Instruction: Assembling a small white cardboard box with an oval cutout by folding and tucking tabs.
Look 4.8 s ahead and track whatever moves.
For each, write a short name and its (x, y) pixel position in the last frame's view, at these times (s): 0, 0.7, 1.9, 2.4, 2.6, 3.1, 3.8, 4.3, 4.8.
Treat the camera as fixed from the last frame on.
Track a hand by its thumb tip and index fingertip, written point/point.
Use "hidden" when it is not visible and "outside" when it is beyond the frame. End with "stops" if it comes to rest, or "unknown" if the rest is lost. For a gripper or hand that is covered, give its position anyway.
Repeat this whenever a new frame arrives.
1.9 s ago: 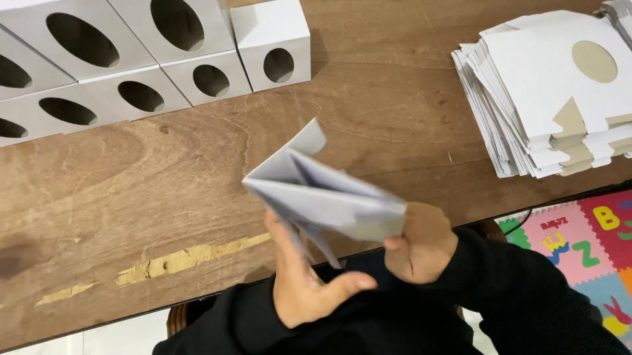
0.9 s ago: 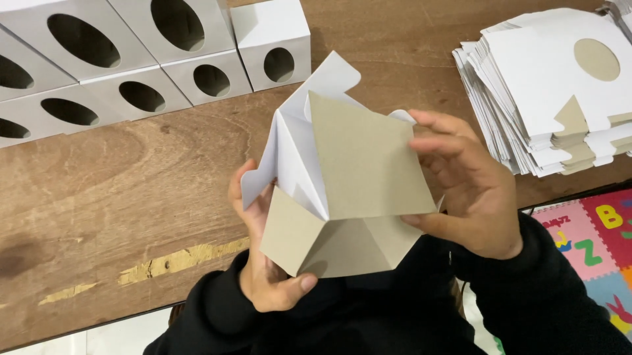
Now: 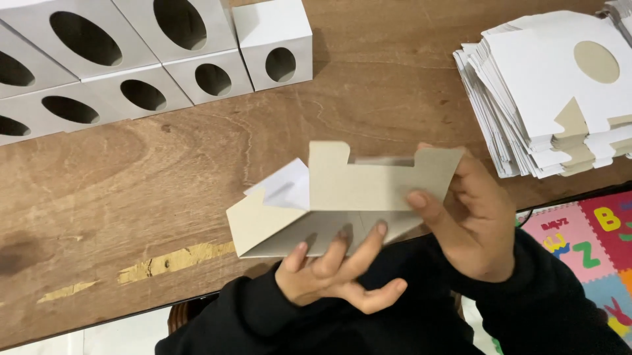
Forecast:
white cardboard box with oval cutout: (341, 205) (350, 223) (357, 219) (351, 204) (352, 209) (346, 212) (339, 220) (348, 208) (351, 201)
left hand: (380, 248)/(400, 277) (314, 255)/(320, 251) (358, 266)/(342, 214) (288, 220)/(315, 199) (349, 227)/(322, 201) (333, 226)/(312, 184) (333, 238)/(321, 201) (339, 247)/(323, 217) (339, 238)/(325, 208)
right hand: (416, 193)/(421, 157) (420, 226)/(405, 237) (420, 215)/(434, 167) (408, 232)/(419, 227) (398, 231)/(411, 220) (400, 233)/(409, 232) (392, 250)/(366, 251) (397, 224)/(401, 193) (394, 199)/(399, 200)

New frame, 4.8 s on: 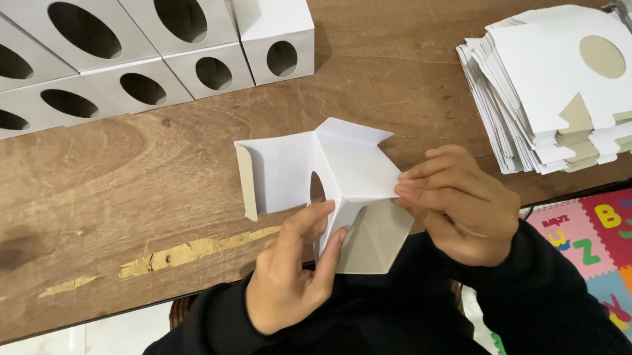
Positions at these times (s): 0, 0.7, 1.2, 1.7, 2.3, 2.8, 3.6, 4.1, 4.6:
white cardboard box with oval cutout: (354, 197) (347, 212) (347, 207) (336, 199) (321, 189) (335, 196) (299, 171) (330, 189) (326, 194)
left hand: (341, 235)/(326, 204) (349, 241)/(325, 209) (326, 242)/(317, 210) (347, 259)/(341, 252) (332, 256)/(336, 257) (338, 264)/(316, 230) (332, 264)/(237, 258) (330, 240)/(289, 199) (343, 246)/(343, 228)
right hand: (397, 196)/(402, 197) (413, 235)/(411, 197) (421, 281)/(399, 282) (420, 269)/(378, 246) (360, 260)/(375, 224) (375, 260)/(378, 244) (465, 210)/(420, 117) (395, 286)/(385, 224) (372, 224)/(400, 199)

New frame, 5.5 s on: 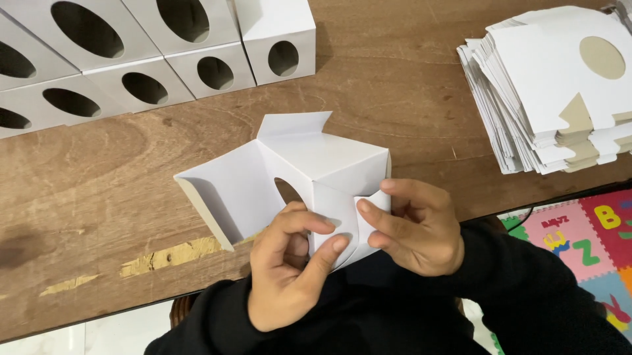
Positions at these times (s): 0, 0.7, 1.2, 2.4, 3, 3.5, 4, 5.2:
white cardboard box with oval cutout: (328, 192) (334, 187) (352, 192) (389, 158) (339, 192) (340, 195) (334, 201) (333, 188)
left hand: (343, 239)/(329, 231) (337, 242)/(316, 237) (347, 232)/(338, 222) (310, 262)/(293, 203) (291, 225)/(283, 182) (274, 215)/(273, 203) (302, 252)/(304, 204) (321, 232)/(262, 160)
right hand: (374, 232)/(367, 202) (378, 236)/(388, 220) (399, 193)/(415, 216) (383, 231)/(496, 123) (425, 242)/(441, 179) (409, 194)/(400, 148) (392, 182)/(398, 191) (377, 210)/(387, 193)

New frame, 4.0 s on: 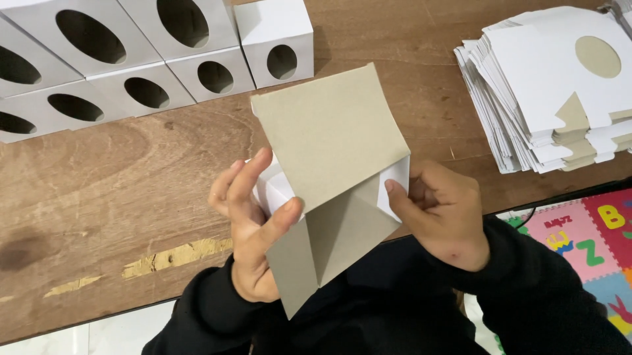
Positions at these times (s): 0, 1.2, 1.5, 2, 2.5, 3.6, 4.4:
white cardboard box with oval cutout: (331, 202) (331, 189) (335, 189) (338, 180) (350, 205) (364, 254) (376, 151)
left hand: (299, 253)/(301, 205) (318, 233)/(260, 163) (306, 195)/(275, 176) (300, 195)/(288, 222) (301, 202)/(281, 230) (294, 224)/(327, 228) (357, 283)/(287, 156)
right hand: (389, 183)/(395, 192) (375, 211)/(385, 194) (383, 208)/(398, 190) (391, 177)/(392, 190) (412, 161)/(385, 147) (409, 198)/(390, 212) (518, 108)/(519, 87)

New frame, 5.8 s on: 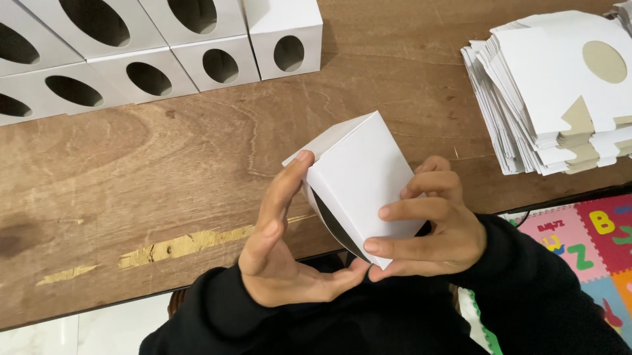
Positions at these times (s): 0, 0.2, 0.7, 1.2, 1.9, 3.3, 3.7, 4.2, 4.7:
white cardboard box with oval cutout: (355, 187) (355, 186) (365, 218) (366, 233) (371, 243) (333, 178) (331, 177) (342, 143) outside
left hand: (369, 258)/(278, 225) (367, 259)/(297, 210) (375, 284)/(370, 216) (387, 291)/(364, 224) (390, 308)/(366, 235) (320, 226)/(313, 161) (333, 212)/(316, 166) (315, 190)/(291, 131) (266, 3)/(249, 3)
right hand: (371, 277)/(369, 251) (363, 266)/(367, 245) (382, 254)/(372, 237) (394, 265)/(373, 234) (393, 282)/(398, 239) (341, 207)/(328, 159) (343, 211)/(325, 182) (366, 179)/(373, 133) outside

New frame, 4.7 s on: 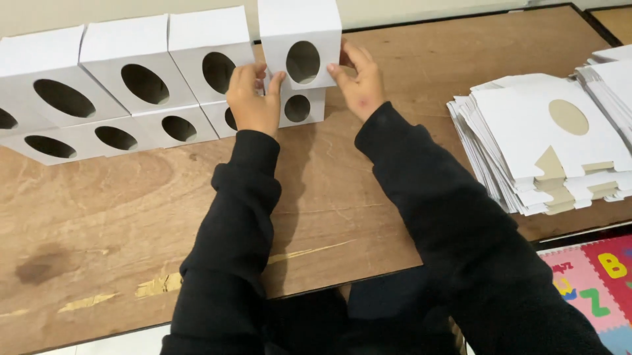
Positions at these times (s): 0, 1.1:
left hand: (280, 72)/(266, 72) (271, 82)/(245, 75)
right hand: (331, 66)/(337, 37) (326, 66)/(325, 41)

